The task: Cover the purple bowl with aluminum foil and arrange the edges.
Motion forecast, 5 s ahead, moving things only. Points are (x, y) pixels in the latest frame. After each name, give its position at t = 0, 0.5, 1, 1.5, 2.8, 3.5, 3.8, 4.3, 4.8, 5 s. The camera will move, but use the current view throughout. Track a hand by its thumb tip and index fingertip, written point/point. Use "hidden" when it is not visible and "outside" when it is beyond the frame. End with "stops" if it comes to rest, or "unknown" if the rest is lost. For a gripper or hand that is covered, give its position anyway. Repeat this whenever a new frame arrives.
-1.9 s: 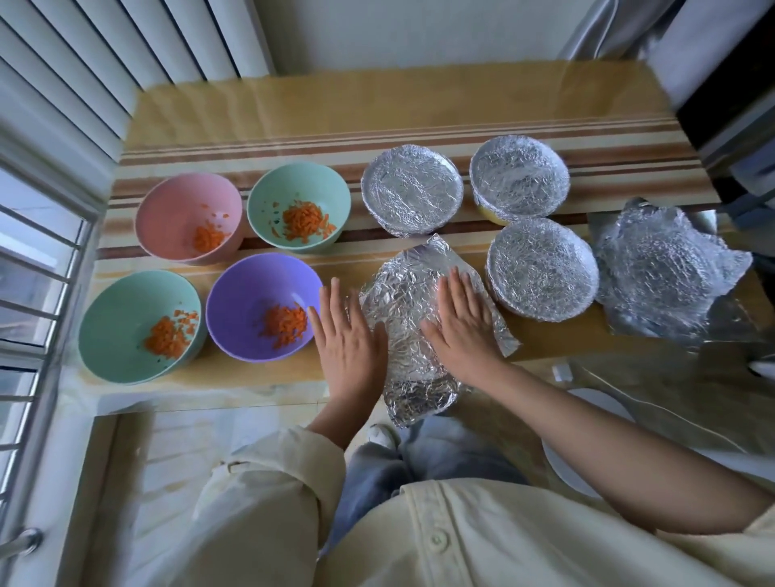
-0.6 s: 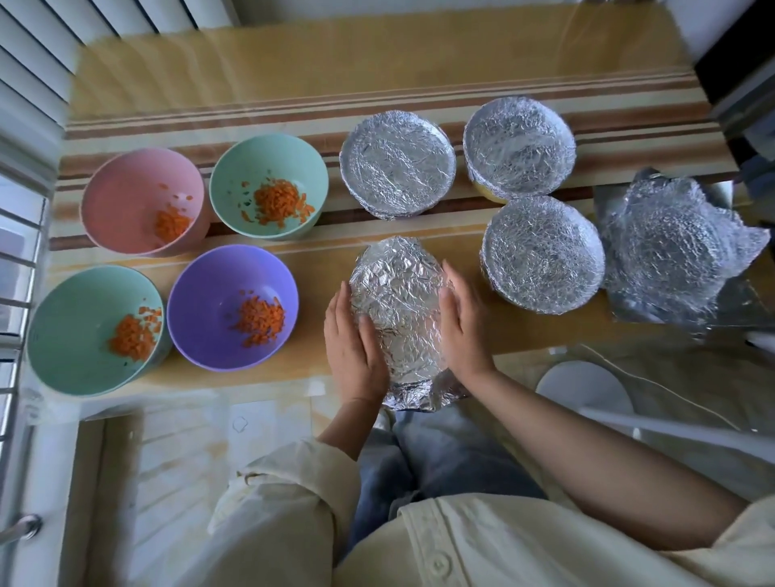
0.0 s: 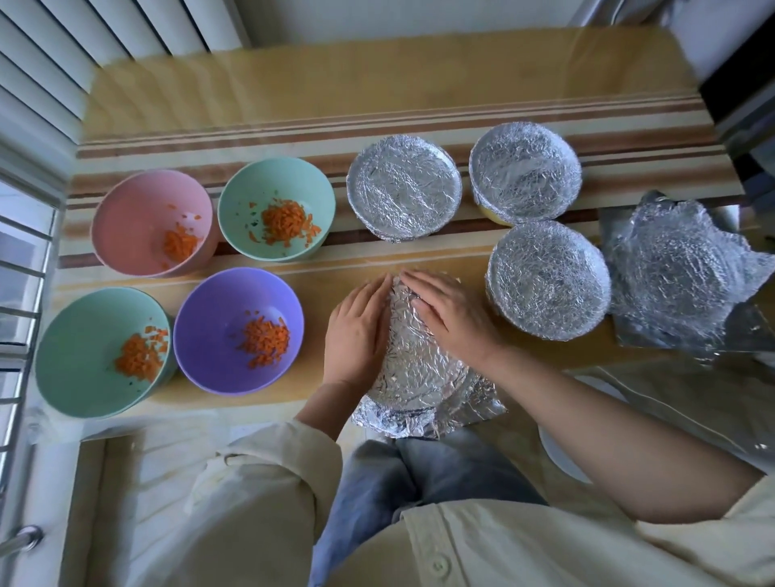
bowl covered with aluminum foil: (412, 349) (409, 345) (409, 350) (408, 346) (406, 343) (404, 344) (406, 342) (406, 343) (411, 335) (411, 332)
left hand: (385, 307)/(386, 279) (384, 307)/(382, 277) (368, 315)/(354, 288) (367, 318)/(363, 293) (357, 323)/(346, 299) (361, 317)/(349, 298) (347, 359)/(345, 362) (368, 383)/(369, 396) (371, 365)/(360, 379) (359, 365)/(366, 388)
right hand: (415, 297)/(403, 271) (418, 294)/(413, 264) (449, 343)/(486, 322) (459, 338)/(470, 316) (409, 310)/(426, 261) (409, 338)/(410, 307) (397, 423)/(399, 405) (400, 404)/(405, 410) (404, 404)/(406, 407) (408, 398)/(411, 401)

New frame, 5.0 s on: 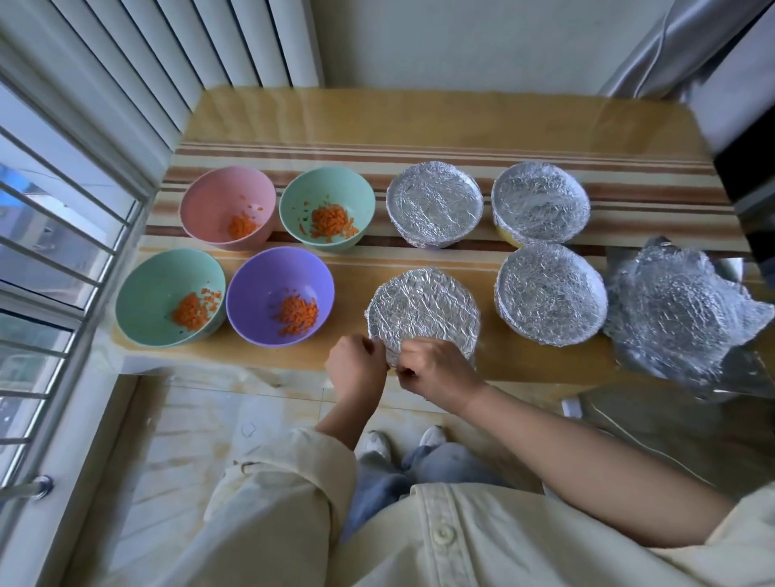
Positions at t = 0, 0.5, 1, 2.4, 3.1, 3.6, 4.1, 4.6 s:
left hand: (374, 340)/(377, 362) (370, 337)/(367, 357) (381, 337)/(375, 361) (387, 333)/(374, 350) (385, 345)/(380, 364) (386, 344)/(387, 364) (390, 337)/(390, 364) (387, 337)/(389, 354)

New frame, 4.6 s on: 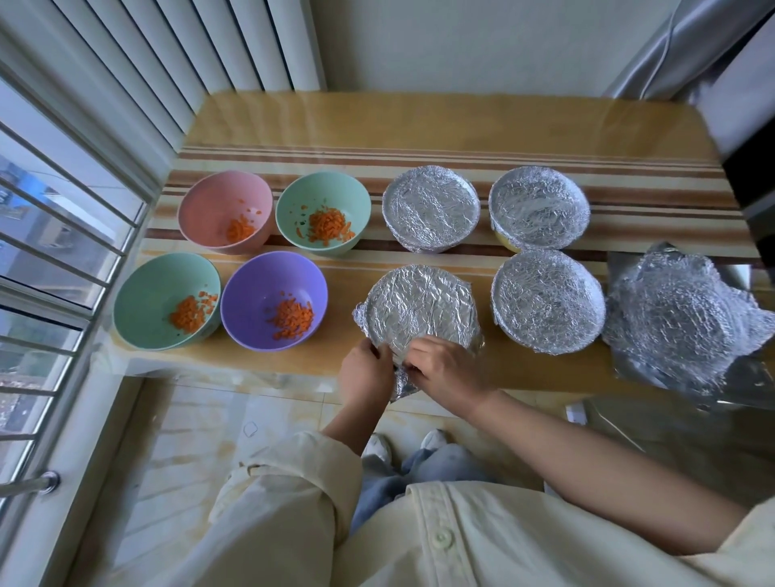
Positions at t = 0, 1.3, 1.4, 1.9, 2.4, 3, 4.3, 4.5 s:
bowl covered with aluminum foil: (419, 315) (424, 315) (424, 314) (427, 310) (426, 305) (427, 303) stops
left hand: (380, 343)/(382, 360) (366, 316)/(368, 326) (365, 316)/(368, 327) (373, 303)/(369, 322) (378, 318)/(374, 332) (387, 336)/(392, 348) (398, 321)/(403, 349) (390, 333)/(400, 352)
right hand: (415, 373)/(415, 371) (417, 369)/(417, 372) (419, 368)/(420, 369) (418, 360)/(420, 364) (414, 359)/(414, 363) (411, 359)/(410, 356) (414, 355)/(421, 354) (409, 355)/(418, 354)

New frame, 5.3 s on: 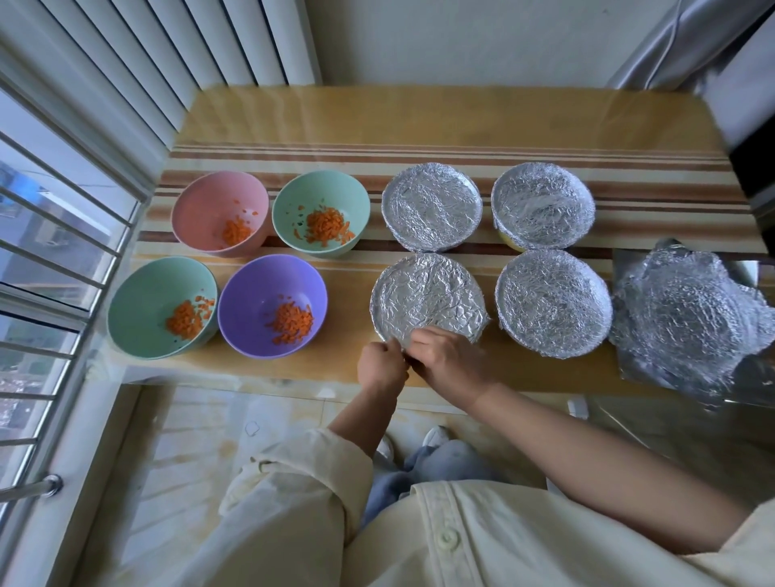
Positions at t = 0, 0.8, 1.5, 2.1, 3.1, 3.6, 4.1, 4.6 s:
left hand: (393, 341)/(404, 359) (392, 324)/(390, 350) (391, 325)/(401, 324) (392, 335)/(403, 347) (395, 332)/(392, 352) (391, 330)/(391, 350) (392, 339)/(396, 361) (393, 338)/(393, 358)
right hand: (407, 350)/(414, 360) (408, 353)/(412, 358) (411, 351)/(417, 356) (411, 354)/(415, 360) (415, 369)/(410, 360) (413, 368)/(412, 362) (412, 362)/(414, 362) (411, 356)/(415, 357)

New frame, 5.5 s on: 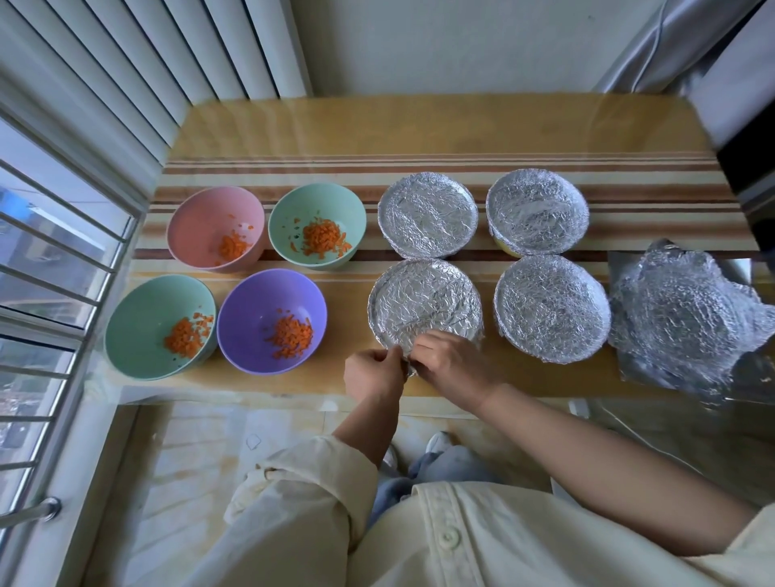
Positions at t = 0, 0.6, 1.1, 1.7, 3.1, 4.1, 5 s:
bowl covered with aluminum foil: (425, 309) (424, 311) (425, 310) (427, 309) (422, 313) (413, 319) (415, 315)
left hand: (397, 343)/(403, 367) (395, 344)/(403, 368) (382, 332)/(388, 357) (403, 348)/(416, 364) (388, 354)/(399, 351) (373, 351)/(388, 362) (387, 353)/(395, 380)
right hand: (414, 358)/(417, 364) (415, 366)/(418, 367) (425, 373)/(425, 365) (419, 364)/(423, 365) (411, 368)/(417, 370) (414, 389)/(414, 373) (408, 368)/(409, 372)

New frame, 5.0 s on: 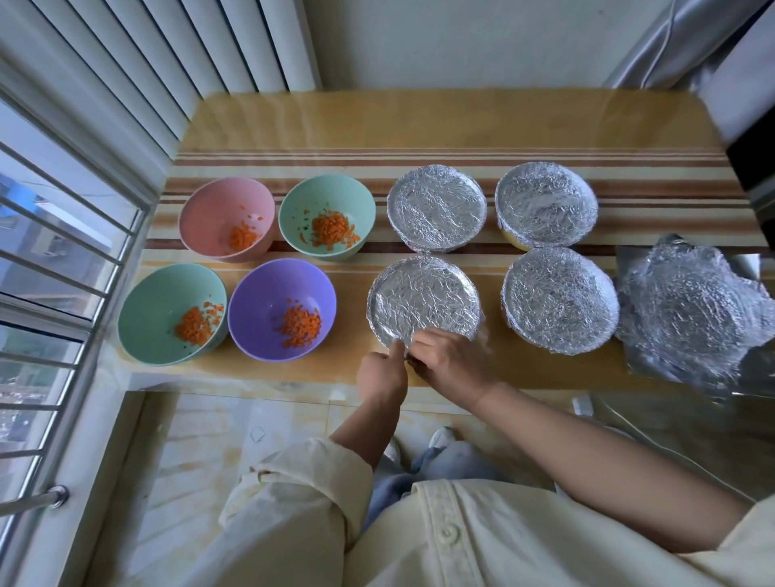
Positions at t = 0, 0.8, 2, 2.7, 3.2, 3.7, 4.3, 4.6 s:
left hand: (395, 343)/(403, 370) (385, 337)/(397, 361) (395, 341)/(396, 338) (392, 335)/(389, 348) (391, 341)/(402, 360) (398, 334)/(400, 369) (396, 344)/(403, 365) (384, 340)/(385, 358)
right hand: (416, 358)/(418, 361) (430, 366)/(429, 365) (425, 360)/(425, 359) (426, 350)/(429, 360) (416, 369)/(419, 356) (426, 357)/(428, 365) (423, 357)/(425, 360) (419, 360)/(427, 351)

